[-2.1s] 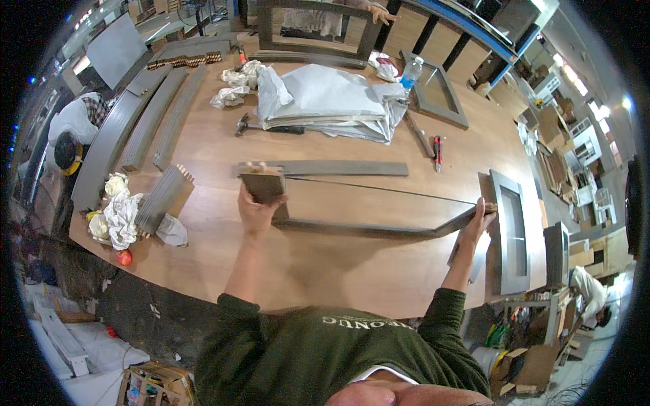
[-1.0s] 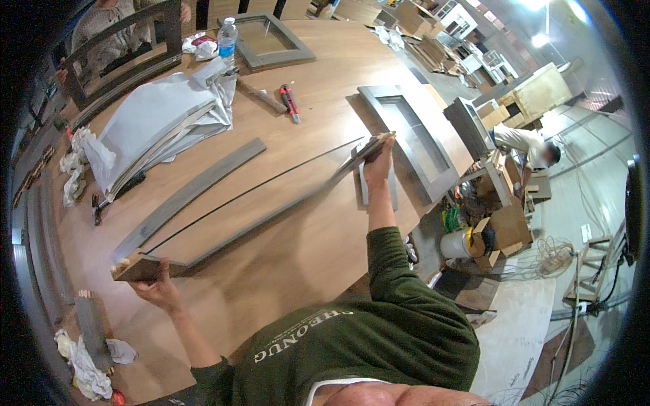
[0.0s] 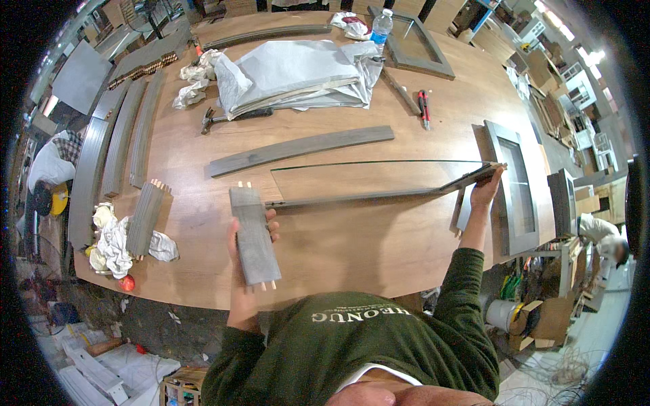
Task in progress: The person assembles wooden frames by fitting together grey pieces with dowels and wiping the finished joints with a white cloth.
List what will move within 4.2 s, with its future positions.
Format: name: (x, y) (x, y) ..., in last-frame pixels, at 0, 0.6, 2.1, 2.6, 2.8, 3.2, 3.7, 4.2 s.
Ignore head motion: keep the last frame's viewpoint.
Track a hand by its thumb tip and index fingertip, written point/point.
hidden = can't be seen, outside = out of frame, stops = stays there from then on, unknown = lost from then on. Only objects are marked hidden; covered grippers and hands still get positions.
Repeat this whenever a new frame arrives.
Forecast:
short grey piece with dowels: (254, 235) (263, 229) (216, 213) (216, 213) (216, 213) (238, 200) (241, 194) (255, 179)
grey wooden frame with glass pane: (376, 193) (384, 189) (390, 193) (381, 201) (368, 196) (370, 200) (387, 198) (379, 201)
left hand: (236, 221)/(263, 208) (248, 216)/(267, 208) (237, 187)/(238, 174) (257, 180)/(259, 185) (217, 183)/(231, 175) (241, 216)/(228, 190) (273, 208)/(246, 179) (287, 197)/(255, 164)
right hand: (501, 170)/(494, 159) (495, 163)/(486, 157) (483, 176)/(471, 171) (471, 180)/(473, 176) (456, 168)/(475, 166) (489, 164)/(493, 166) (500, 175)/(508, 174) (493, 175)/(503, 180)

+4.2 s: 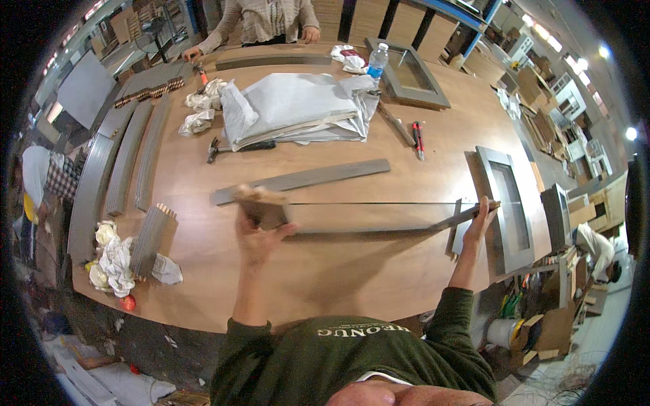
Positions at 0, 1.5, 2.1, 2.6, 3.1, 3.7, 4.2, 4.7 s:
short grey piece with dowels: (265, 209) (252, 213) (264, 211) (264, 206) (269, 218) (280, 222) (269, 246) (251, 233)
grey wooden frame with glass pane: (378, 229) (371, 226) (369, 226) (363, 228) (388, 229) (394, 230) (372, 230) (365, 214)
long grey wooden rail: (303, 178) (303, 178) (303, 178) (303, 178) (303, 178) (303, 178) (306, 175) (347, 133)
left hand: (294, 226)/(263, 195) (271, 226)/(255, 197) (285, 216)/(258, 195) (283, 213)/(261, 194) (287, 210)/(260, 185) (285, 208)/(272, 193) (281, 195)/(268, 174) (251, 165)/(255, 132)
right hand: (485, 198)/(495, 202) (485, 200)/(492, 204) (485, 197)/(485, 199) (486, 193)/(493, 193) (220, 192)/(220, 141) (236, 217)/(220, 170) (492, 226)/(499, 221) (456, 191)/(472, 187)

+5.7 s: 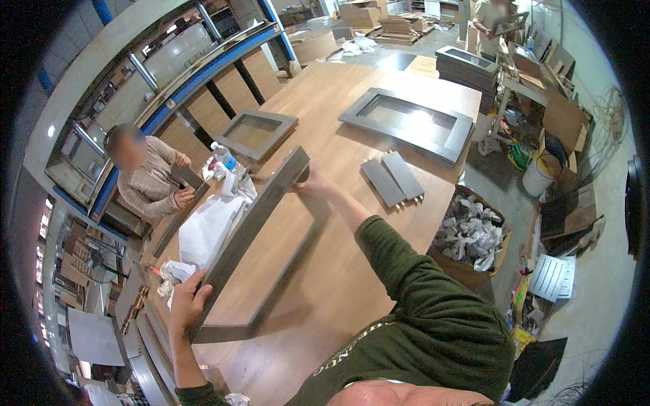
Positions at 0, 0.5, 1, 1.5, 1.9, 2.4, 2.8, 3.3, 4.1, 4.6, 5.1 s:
short grey piece with dowels: (219, 334) (221, 330) (222, 331) (222, 331) (223, 330) (219, 331) (219, 330) (217, 330) (217, 330) (212, 326) (209, 320)
grey wooden frame with glass pane: (276, 259) (278, 258) (275, 259) (274, 260) (274, 260) (271, 260) (273, 257) (267, 255) (262, 259) (248, 278) (244, 281)
long grey wooden rail: (247, 225) (248, 227) (241, 228) (236, 233) (240, 228) (235, 229) (237, 228) (236, 226) (234, 242) (223, 255) (212, 260)
left hand: (208, 290)/(207, 273) (207, 288)/(205, 271) (207, 293)/(203, 273) (205, 294)/(203, 269) (207, 294)/(206, 269) (202, 292)/(203, 268) (203, 288)/(206, 262) (202, 289)/(204, 265) (198, 296)/(187, 275) (213, 311)/(197, 318) (216, 309)/(201, 318)
right hand: (287, 188)/(297, 161) (287, 184)/(298, 160) (284, 189)/(299, 162) (283, 190)/(296, 164) (284, 187)/(297, 162) (281, 190)/(297, 161) (286, 188)/(300, 161) (216, 75)/(221, 68) (262, 164)/(265, 161) (217, 299)/(208, 281) (208, 290)/(206, 280)

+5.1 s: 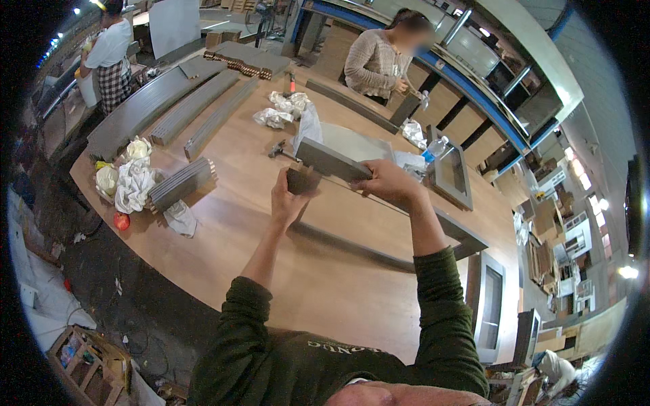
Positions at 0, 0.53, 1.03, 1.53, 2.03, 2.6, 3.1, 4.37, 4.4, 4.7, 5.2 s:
short grey piece with dowels: (302, 183) (301, 179) (304, 180) (304, 186) (306, 197) (302, 194) (298, 191) hidden hidden (272, 181) (262, 179)
grey wooden frame with glass pane: (371, 225) (368, 226) (367, 226) (361, 223) (374, 224) (446, 156) (365, 241) (391, 197) (385, 190) (363, 246) (347, 222)
long grey wooden rail: (406, 198) (403, 195) (410, 197) (406, 195) (435, 223) (597, 132) (423, 236) (443, 143) (431, 118) (393, 226) (364, 199)
left hand: (318, 189)/(299, 171) (319, 186)/(300, 170) (323, 186)/(304, 171) (322, 191)/(299, 175) (282, 241)/(278, 232) (454, 151)/(443, 112) (401, 240)/(408, 223) (438, 193)/(452, 160) (442, 187)/(456, 154) (385, 230)/(395, 217) (316, 295)/(314, 279)
right hand: (354, 186)/(357, 177) (354, 183)/(356, 177) (352, 191)/(360, 174) (332, 93)/(342, 71) (396, 217)/(395, 191) (475, 247)/(479, 244) (423, 291)/(437, 290) (479, 262)/(498, 263) (481, 261)/(500, 261) (401, 294)/(433, 293) (406, 284)/(427, 280)

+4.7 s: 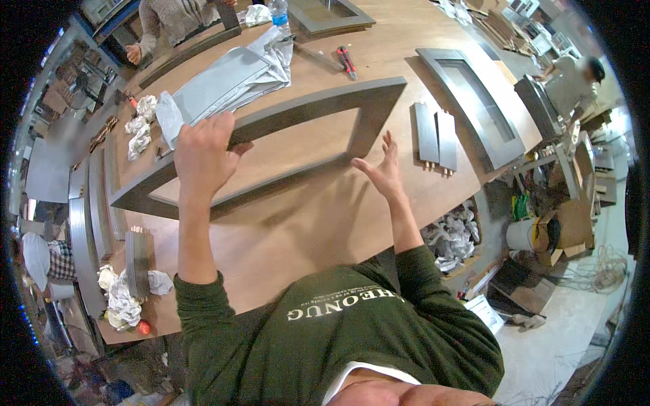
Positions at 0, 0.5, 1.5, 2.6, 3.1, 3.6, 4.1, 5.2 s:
short grey piece with dowels: (150, 206) (157, 202) (460, 55) hidden hidden hidden hidden hidden
grey wooden frame with glass pane: (279, 152) (253, 145) (476, 105) stops
long grey wooden rail: (264, 120) (241, 117) (462, 114) hidden hidden hidden hidden hidden
short grey piece with dowels: (426, 133) (426, 133) (426, 133) (334, 148) (250, 214) (256, 207) (247, 206) (275, 190)
short grey piece with dowels: (447, 141) (447, 141) (447, 141) (369, 140) (289, 190) (273, 205) (263, 201) hidden
pair of long grey grooved rails: (109, 195) (109, 195) (109, 195) (109, 195) (109, 195) (109, 195) (109, 195) (100, 185)
left hand: (234, 145)/(224, 127) (277, 236)/(266, 222) (438, 77)/(429, 72) (339, 189)/(324, 168) (274, 248)/(252, 233) (280, 249)/(264, 225) (261, 248)/(243, 225) (114, 227)/(117, 218)
right hand: (354, 159)/(388, 130) (345, 149)/(367, 124) (516, 169)/(520, 173) (361, 183)/(363, 152) (295, 229)/(288, 201) (280, 236)/(276, 208) (268, 239)/(263, 212) (281, 227)/(284, 195)

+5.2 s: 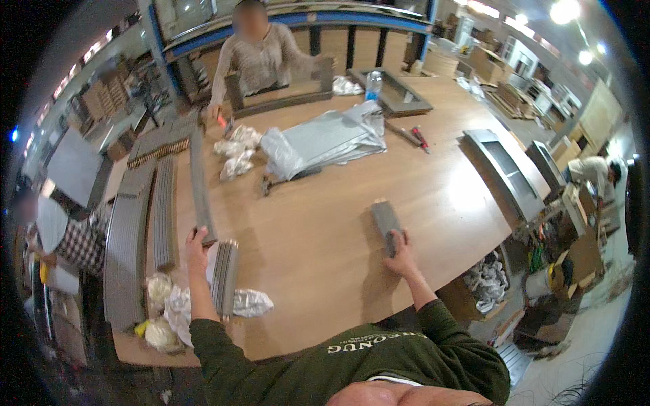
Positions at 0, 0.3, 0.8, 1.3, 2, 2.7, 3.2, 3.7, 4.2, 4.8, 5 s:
short grey piece with dowels: (388, 226) (427, 214) (477, 213) (477, 198) (436, 162) (438, 168) (437, 170) (439, 173) (453, 167) (455, 180) (427, 149)
pair of long grey grooved rails: (199, 183) (296, 170) (396, 209) (396, 208) (422, 199) (433, 199) (432, 199) (431, 199) (428, 193) stops
left hand: (203, 231)/(203, 226) (272, 259)/(260, 240) (343, 236)/(339, 219) (358, 229)/(352, 214) (446, 177)/(440, 176) (444, 183)/(441, 180) (442, 184)/(439, 182) (444, 188)/(441, 187) (454, 178)/(449, 169) (456, 190)/(453, 185) (455, 181)/(455, 176)
right hand: (386, 258)/(393, 231) (424, 241)/(435, 219) (473, 231)/(485, 219) (477, 215)/(486, 203) (453, 193)/(460, 179) (444, 200)/(447, 193) (443, 200)/(446, 195) (442, 201)/(445, 195) (449, 196)/(451, 189) (486, 213)/(486, 208) (495, 210)/(496, 204)

